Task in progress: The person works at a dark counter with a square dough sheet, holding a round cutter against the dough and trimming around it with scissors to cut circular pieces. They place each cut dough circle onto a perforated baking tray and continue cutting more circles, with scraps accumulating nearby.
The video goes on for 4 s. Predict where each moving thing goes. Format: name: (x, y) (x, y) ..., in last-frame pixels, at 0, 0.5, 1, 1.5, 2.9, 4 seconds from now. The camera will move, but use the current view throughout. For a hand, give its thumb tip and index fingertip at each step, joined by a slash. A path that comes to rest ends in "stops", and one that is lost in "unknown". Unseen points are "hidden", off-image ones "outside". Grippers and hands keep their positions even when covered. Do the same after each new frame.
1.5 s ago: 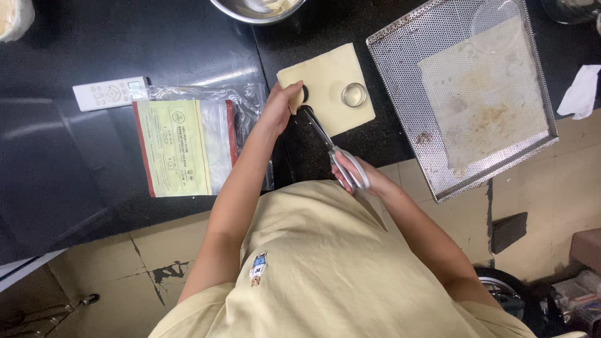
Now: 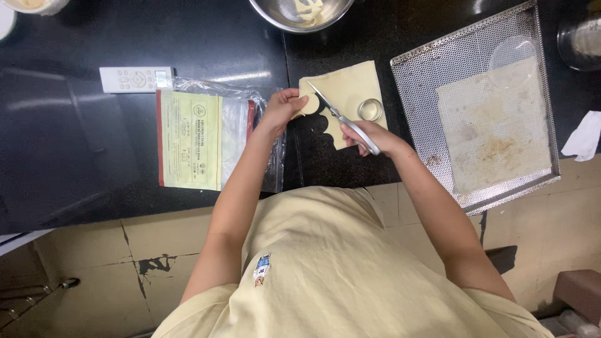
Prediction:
grey-handled scissors: (345, 121) (346, 110) (344, 111) (359, 95) (331, 73) (332, 68)
round dough piece: (309, 103) (307, 102) (303, 100) (294, 70) (300, 4) (302, 5)
metal ring cutter: (370, 110) (376, 95) (378, 84) stops
left hand: (309, 94)/(312, 90) (307, 93)/(296, 75) (304, 92)/(292, 67) (300, 74)/(298, 65) (299, 5)/(291, 2) (303, 8)/(295, 3)
right hand: (339, 123)/(343, 139) (344, 123)/(356, 125) (348, 126)/(357, 130) (350, 111)/(349, 115) (326, 85)/(316, 83) (330, 79)/(316, 80)

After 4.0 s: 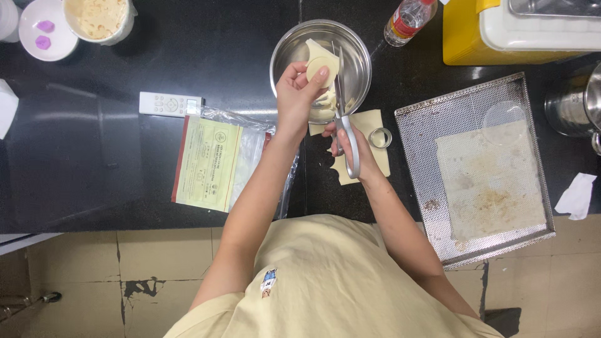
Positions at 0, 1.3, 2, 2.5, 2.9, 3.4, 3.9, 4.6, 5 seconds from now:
grey-handled scissors: (343, 119) (346, 118) (351, 118) (350, 115) (351, 116) (352, 119) (355, 121) stops
left hand: (323, 71)/(316, 66) (325, 73)/(320, 68) (326, 72)/(325, 65) (330, 71)/(329, 64) (325, 73)/(326, 62) (320, 76)/(322, 69) (317, 80)/(321, 73) (323, 64)/(324, 64) (325, 57)/(329, 52)
right hand: (340, 129)/(327, 128) (345, 131)/(336, 134) (350, 134)/(344, 137) (348, 132)/(340, 135) (349, 134)/(345, 139) (350, 138)/(350, 143) (355, 142)/(355, 147) (357, 141)/(357, 146) (356, 139)/(354, 142)

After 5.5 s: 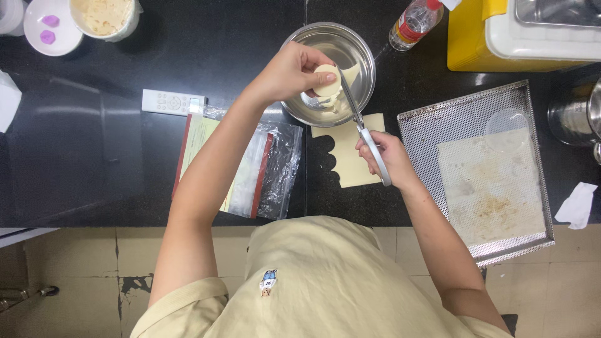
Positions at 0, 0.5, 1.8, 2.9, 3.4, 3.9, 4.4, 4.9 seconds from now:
grey-handled scissors: (360, 124) (359, 126) (452, 140) (379, 166) (383, 165) (377, 167) (401, 159) (462, 154)
round dough piece: (327, 80) (321, 82) (296, 98) (325, 124) (327, 122) (328, 126) (323, 127) (313, 136)
left hand: (334, 76)/(336, 71) (329, 85)/(331, 75) (299, 98)/(302, 83) (331, 132)/(322, 114) (331, 132)/(322, 113) (334, 136)/(325, 117) (331, 137)/(325, 121) (311, 134)/(310, 127)
right hand: (359, 146)/(357, 149) (358, 149)/(359, 153) (434, 152)/(441, 157) (360, 196)/(385, 173) (360, 199)/(381, 171) (358, 199)/(381, 171) (381, 189)/(399, 169) (449, 164)/(457, 168)

